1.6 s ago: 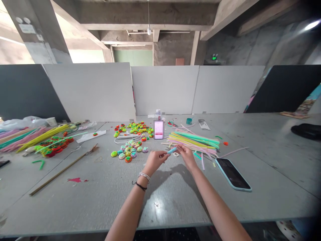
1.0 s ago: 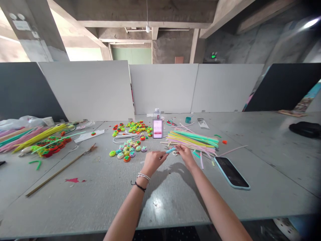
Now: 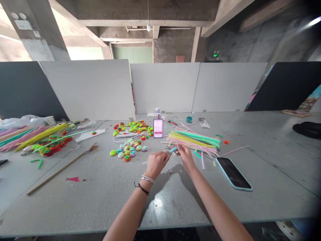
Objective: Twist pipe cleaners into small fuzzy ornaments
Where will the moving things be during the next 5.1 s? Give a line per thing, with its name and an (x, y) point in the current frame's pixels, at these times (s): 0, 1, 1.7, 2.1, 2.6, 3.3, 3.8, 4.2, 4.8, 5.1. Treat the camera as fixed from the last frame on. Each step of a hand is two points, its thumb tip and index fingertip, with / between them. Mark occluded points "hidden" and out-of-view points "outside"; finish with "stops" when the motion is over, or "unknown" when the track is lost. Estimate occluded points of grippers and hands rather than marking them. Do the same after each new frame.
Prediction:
light blue pipe cleaner coil: (173, 150) (171, 152) (177, 148) (174, 146) (179, 150) (177, 151) (178, 153) (177, 153) (176, 153) (168, 160)
white pipe cleaner: hidden (147, 165) hidden hidden hidden hidden hidden hidden (163, 149) (163, 156)
left hand: (170, 155)/(169, 156) (170, 154)/(170, 151) (172, 156)/(170, 156) (168, 154)/(167, 154) (169, 157)/(170, 156) (166, 156)/(167, 156) (164, 157)/(164, 156) (141, 149)/(141, 150) (161, 155)/(159, 156) (162, 159)/(163, 157)
right hand: (178, 144)/(174, 146) (172, 147)/(169, 148) (182, 142)/(178, 142) (168, 150)/(167, 150) (170, 151)/(172, 153) (171, 153)/(172, 153) (170, 155)/(171, 154) (185, 147)/(187, 149) (179, 145)/(177, 145) (178, 145)/(175, 143)

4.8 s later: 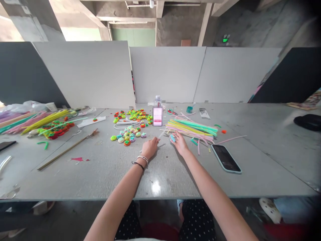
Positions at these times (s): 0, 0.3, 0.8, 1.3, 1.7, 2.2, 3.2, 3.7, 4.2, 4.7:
light blue pipe cleaner coil: (173, 139) (164, 145) stops
right hand: (176, 131)/(174, 132) (175, 131)/(173, 130) (186, 136)/(184, 133) (187, 132)/(188, 126) (186, 132)/(186, 130) (186, 134)/(184, 132) (199, 133)/(199, 131) (194, 134)/(193, 133) stops

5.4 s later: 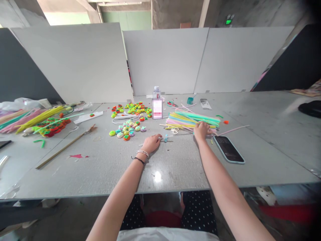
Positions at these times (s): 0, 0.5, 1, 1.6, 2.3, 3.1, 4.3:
long light blue pipe cleaner: (185, 120) (184, 117) (184, 118) (184, 120) (186, 119) (206, 111) (166, 128)
right hand: (198, 124)/(197, 123) (197, 125)/(196, 124) (197, 124)/(194, 124) (196, 126)/(195, 124) (198, 124)/(197, 124) (202, 119)/(199, 119) (173, 124)/(169, 122)

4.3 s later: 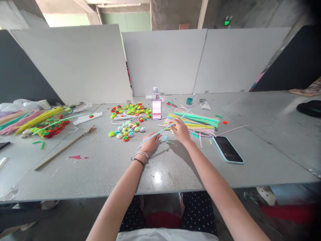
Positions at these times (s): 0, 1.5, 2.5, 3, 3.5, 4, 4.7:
light blue pipe cleaner coil: (166, 139) (166, 139) (166, 139) hidden hidden hidden (164, 127)
long light blue pipe cleaner: (166, 129) (182, 139) (192, 155) (192, 155) (191, 154) hidden hidden
white pipe cleaner: (156, 137) (151, 132) (144, 143) (144, 147) (143, 145) hidden hidden
left hand: (161, 136)/(161, 136) (151, 126)/(149, 119) (156, 132)/(157, 120) (162, 133)/(163, 122) (161, 134)/(164, 124) (164, 131)/(167, 125) (163, 132)/(162, 120)
right hand: (172, 125)/(168, 123) (172, 131)/(169, 127) (167, 128)/(165, 129) (167, 129)/(166, 129) (167, 128)/(166, 128) (167, 127)/(166, 124) (166, 128)/(164, 126)

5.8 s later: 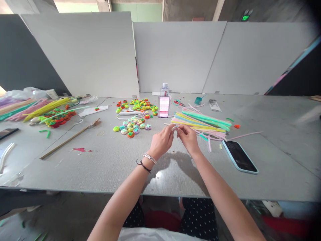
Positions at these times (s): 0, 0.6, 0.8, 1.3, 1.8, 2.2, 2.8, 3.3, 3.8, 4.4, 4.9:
long light blue pipe cleaner: hidden hidden hidden (199, 135) (202, 141) (203, 139) (201, 137) (202, 139) (202, 141) (201, 139) (201, 139)
white pipe cleaner: hidden (159, 148) (156, 155) (158, 155) (158, 154) (155, 153) (155, 152) (156, 153) (158, 155) hidden hidden
left hand: (172, 134)/(175, 125) (168, 127)/(171, 123) (170, 127)/(172, 124) (173, 129)/(172, 131) (172, 130)/(174, 129) (173, 131)/(174, 131) (175, 135)/(177, 134) (175, 132)/(178, 135) (174, 129)/(176, 135) (173, 127)/(175, 131) (175, 128)/(176, 129)
right hand: (176, 127)/(177, 132) (175, 129)/(171, 130) (175, 128)/(172, 130) (175, 128)/(174, 130) (174, 132)/(173, 134) (177, 129)/(175, 131) (176, 134)/(172, 128) (177, 129)/(174, 129) (176, 128)/(173, 128) (174, 131)/(174, 126) (174, 130)/(174, 126)

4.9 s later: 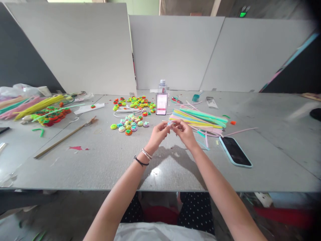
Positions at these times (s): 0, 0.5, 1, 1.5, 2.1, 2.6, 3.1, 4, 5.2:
long light blue pipe cleaner: (198, 135) (199, 135) (199, 135) (194, 143) (188, 152) stops
white pipe cleaner: hidden hidden hidden (148, 140) hidden hidden (160, 152) (147, 141) (158, 152)
left hand: (173, 125)/(173, 125) (169, 123)/(169, 135) (171, 126)/(168, 139) (173, 127)/(171, 121) (169, 128)/(172, 121) (169, 125)/(171, 121) (171, 124)/(169, 131) (173, 129)/(173, 121) (172, 124)/(173, 129)

